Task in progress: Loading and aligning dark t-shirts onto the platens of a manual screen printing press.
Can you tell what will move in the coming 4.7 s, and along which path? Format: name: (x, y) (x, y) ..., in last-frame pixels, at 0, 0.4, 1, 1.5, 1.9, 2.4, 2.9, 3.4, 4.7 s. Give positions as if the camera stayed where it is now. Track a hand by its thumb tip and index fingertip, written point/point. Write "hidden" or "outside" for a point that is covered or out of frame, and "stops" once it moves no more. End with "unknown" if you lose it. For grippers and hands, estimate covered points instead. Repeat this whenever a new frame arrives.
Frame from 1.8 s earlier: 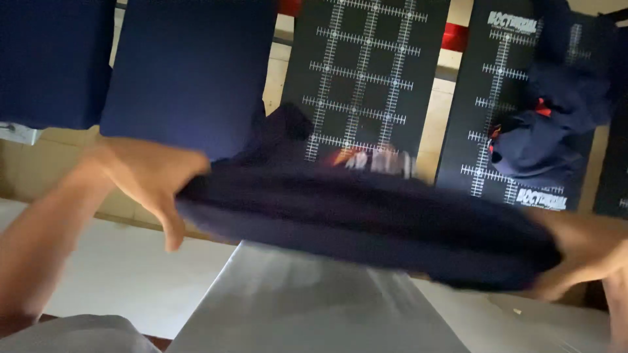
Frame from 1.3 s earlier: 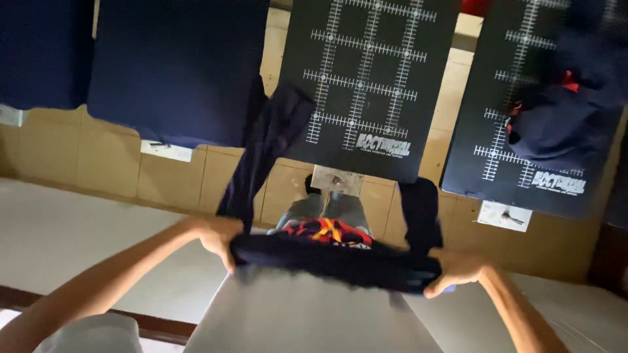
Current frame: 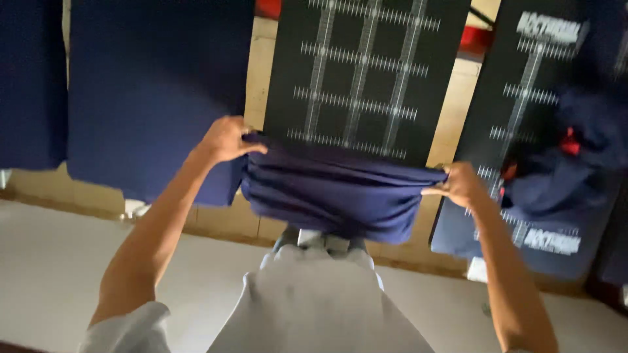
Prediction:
navy long-sleeve shirt: (336, 188) (359, 106) (355, 105) (349, 122) (347, 124) (349, 120) (351, 108) (350, 106) (352, 98)
left hand: (266, 152)/(259, 129) outside (267, 102)/(261, 94) (247, 191)/(255, 190) (244, 198)/(250, 201) (297, 218)/(296, 220) (278, 116)/(269, 126) outside (272, 10)/outside
right hand: (423, 194)/(441, 179) outside/(478, 1) (429, 140)/(438, 137) (413, 227)/(406, 219) (416, 228)/(408, 235) (362, 229)/(363, 230) (397, 135)/(407, 137) outside (457, 65)/(464, 61)

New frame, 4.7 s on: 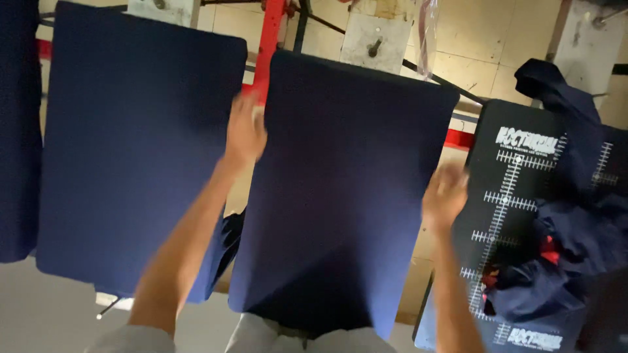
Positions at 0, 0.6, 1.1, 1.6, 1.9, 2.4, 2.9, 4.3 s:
navy long-sleeve shirt: (339, 191) (341, 173) (340, 171) (331, 205) stops
navy long-sleeve shirt: (561, 240) (561, 240) (561, 240) (561, 240) (561, 240) (561, 240) (561, 240) (548, 322)
left hand: (258, 116)/(257, 95) (238, 245)/(238, 245) (236, 255)/(244, 254) (304, 295)/(292, 271) (337, 194)/(335, 164) (341, 105)/(277, 82) (282, 293)/(238, 272) outside
right hand: (442, 172)/(449, 168) (408, 274)/(403, 276) (394, 295)/(389, 296) (325, 296)/(338, 276) (338, 195)/(353, 170) (376, 111)/(438, 116) (341, 324)/(386, 314) outside/(533, 350)

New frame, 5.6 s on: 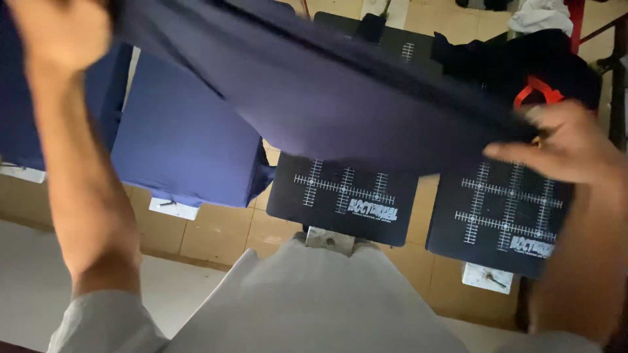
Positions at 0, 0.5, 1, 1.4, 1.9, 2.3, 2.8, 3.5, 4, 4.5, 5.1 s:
navy long-sleeve shirt: (324, 93) (347, 106) (360, 113) (362, 153) (384, 131) (394, 133) (354, 205) (318, 296) (337, 233) (332, 239) (349, 159)
left hand: (119, 7)/(102, 19) (171, 47)/(167, 29) (206, 108)/(207, 71) (219, 132)/(229, 95) (229, 129)/(212, 102) (241, 112)/(234, 101) (247, 186)/(241, 170) (194, 289)/(208, 260) (279, 215)/(270, 218) (257, 227)/(259, 215) (302, 84)/(295, 79)

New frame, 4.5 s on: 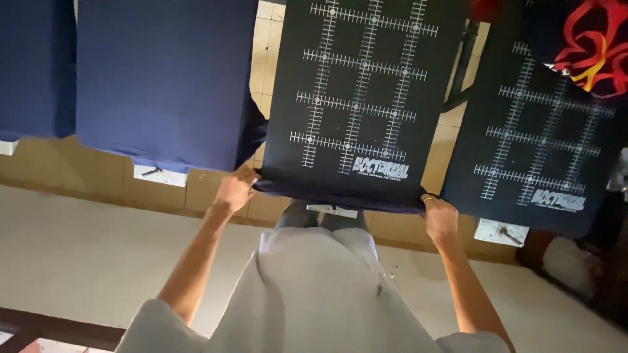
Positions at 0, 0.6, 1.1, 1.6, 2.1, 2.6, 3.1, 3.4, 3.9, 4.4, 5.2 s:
navy long-sleeve shirt: (339, 198) (356, 110) (362, 78) (369, 58) (358, 94) (358, 96) (366, 62) (363, 76) (364, 76) (365, 62) (361, 70)
left hand: (257, 190)/(259, 177) (295, 13)/(286, 7) outside (271, 102)/(269, 100) (258, 167)/(262, 170) (257, 182)/(260, 182) (309, 20)/(304, 8) outside outside outside (269, 160)/(263, 159)
right hand: (423, 213)/(424, 199) (459, 51)/(476, 40) outside (452, 139)/(454, 146) (421, 199)/(416, 202) (421, 207)/(414, 213) (440, 53)/(448, 48) outside outside outside (416, 192)/(421, 199)

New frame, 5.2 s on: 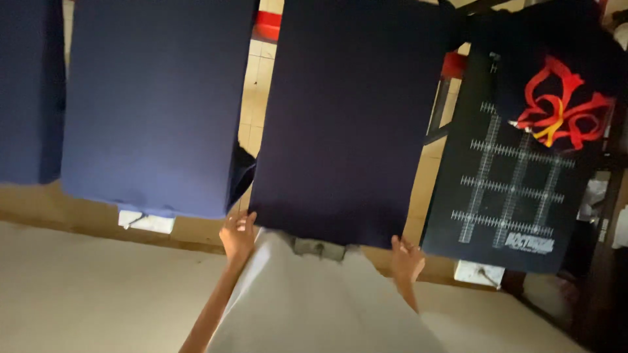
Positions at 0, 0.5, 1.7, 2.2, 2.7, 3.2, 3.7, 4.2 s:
navy long-sleeve shirt: (343, 123) (347, 134) (345, 138) (342, 129) stops
left hand: (253, 210)/(248, 208) (248, 198)/(246, 202) (290, 227)/(287, 230) (241, 202)/(250, 202) (322, 197)/(314, 169) (361, 25)/outside (316, 181)/(273, 148) (385, 166)/(382, 153)
right hand: (398, 236)/(403, 242) (406, 230)/(402, 234) (356, 239)/(357, 242) (404, 230)/(394, 230) (340, 200)/(350, 180) (364, 29)/(392, 7) (354, 192)/(404, 185) (510, 194)/(527, 194)

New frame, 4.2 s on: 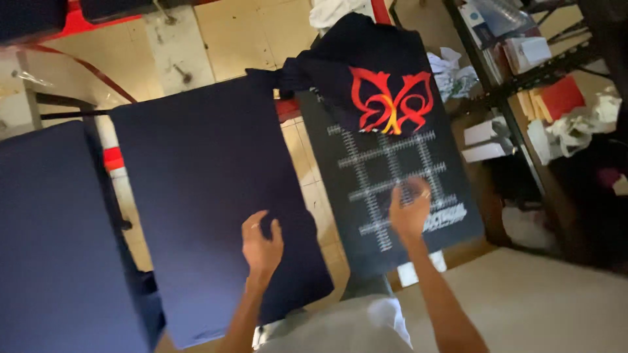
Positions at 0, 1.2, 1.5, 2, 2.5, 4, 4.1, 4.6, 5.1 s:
navy shirt with red butterfly print: (373, 78) (373, 78) (373, 151) (414, 188) (412, 201) (396, 129) (394, 121) (386, 128) (403, 136)
left hand: (275, 222)/(265, 213) (371, 217)/(368, 198) (371, 195)/(369, 181) (362, 233)/(365, 230) (429, 219)/(407, 206) (378, 218)/(363, 205) (377, 166)/(365, 166) (360, 76)/(354, 73) (292, 147)/(291, 155)
right hand: (397, 186)/(410, 178) (432, 234)/(431, 229) (424, 194)/(412, 188) (519, 157)/(522, 149) (418, 167)/(410, 153) (460, 168)/(461, 160) (439, 138)/(443, 132) (379, 89)/(372, 61) (511, 82)/(513, 77)

